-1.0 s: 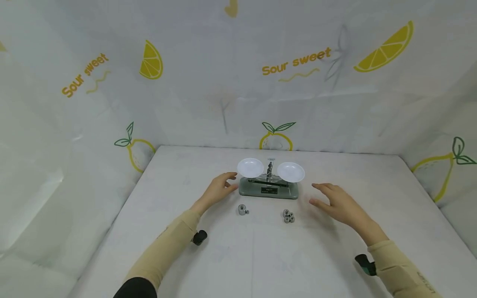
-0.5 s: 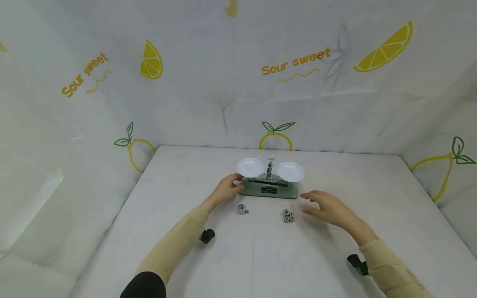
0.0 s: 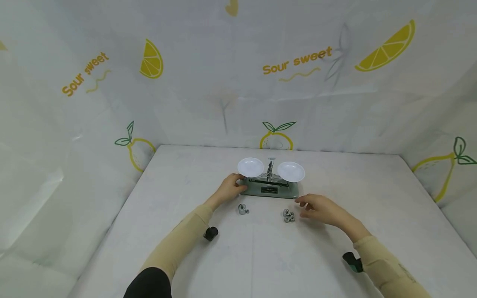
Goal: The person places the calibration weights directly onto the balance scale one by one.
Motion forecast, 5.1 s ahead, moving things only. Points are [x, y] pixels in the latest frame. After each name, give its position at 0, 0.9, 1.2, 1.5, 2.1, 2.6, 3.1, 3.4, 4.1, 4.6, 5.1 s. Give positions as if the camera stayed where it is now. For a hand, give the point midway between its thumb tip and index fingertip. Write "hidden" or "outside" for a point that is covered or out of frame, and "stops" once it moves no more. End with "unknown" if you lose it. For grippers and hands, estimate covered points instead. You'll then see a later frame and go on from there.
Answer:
small steel calibration weight: [291, 214] [291, 213] [291, 214] [291, 213] [291, 209] [292, 203] [293, 196] [294, 190] [293, 174] [287, 171] [285, 171]
right hand: [304, 209] [298, 215] [298, 216] [298, 216] [299, 212] [299, 207] [298, 199] [300, 191] [300, 175] [294, 171] [292, 170]

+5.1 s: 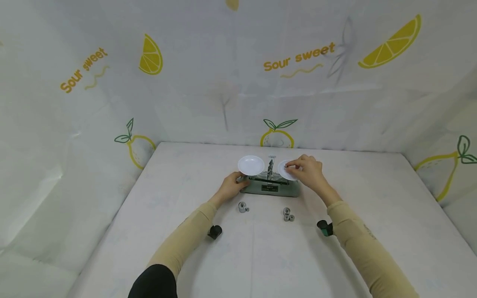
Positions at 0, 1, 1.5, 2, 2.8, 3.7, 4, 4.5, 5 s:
medium steel calibration weight: [291, 219] [291, 219] [291, 219] [291, 219] [292, 217] [293, 211] [294, 205] [297, 192] [299, 178]
right hand: [293, 168] [296, 174] [301, 193] [299, 212] [298, 220] [300, 213] [300, 209] [303, 195] [306, 181]

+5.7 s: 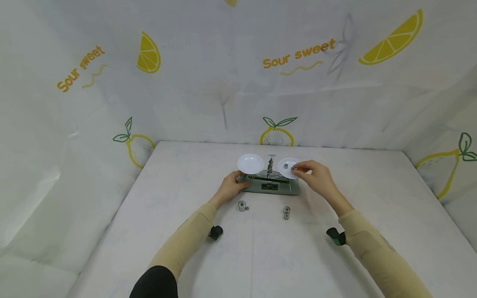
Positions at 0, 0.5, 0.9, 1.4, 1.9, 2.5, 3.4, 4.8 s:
large steel calibration weight: [286, 210] [286, 210] [286, 210] [286, 210] [286, 210] [286, 210] [287, 210] [299, 181]
right hand: [301, 170] [295, 171] [295, 170] [298, 176] [294, 195] [295, 205] [293, 211] [304, 184]

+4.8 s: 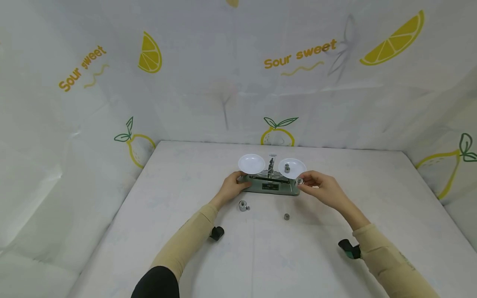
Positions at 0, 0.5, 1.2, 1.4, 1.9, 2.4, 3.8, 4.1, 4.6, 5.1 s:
large steel calibration weight: [300, 181] [300, 170] [298, 164] [296, 164] stops
right hand: [305, 184] [305, 172] [304, 165] [303, 165] [301, 165] [302, 162] [293, 208] [293, 216] stops

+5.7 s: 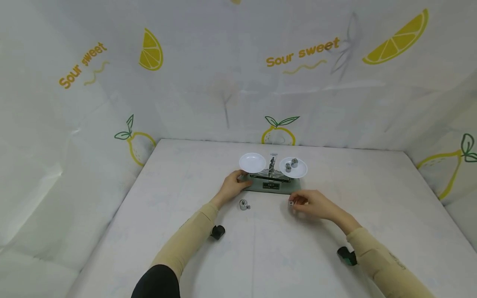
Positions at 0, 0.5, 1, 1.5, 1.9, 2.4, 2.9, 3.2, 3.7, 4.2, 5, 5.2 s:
medium steel calibration weight: [291, 203] [297, 183] [298, 171] [297, 168] stops
right hand: [298, 205] [303, 185] [305, 174] [304, 171] [302, 170] [302, 169] [308, 165] [316, 164] [311, 177] [302, 181] stops

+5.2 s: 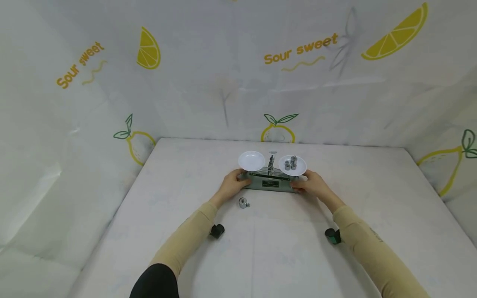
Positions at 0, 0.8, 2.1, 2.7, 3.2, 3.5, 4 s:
largest steel calibration weight: [242, 203] [242, 203] [243, 201] [242, 186] [244, 162] [248, 158] [250, 155]
left hand: [254, 176] [251, 195] [249, 205] [247, 188] [249, 164] [254, 159] [256, 156]

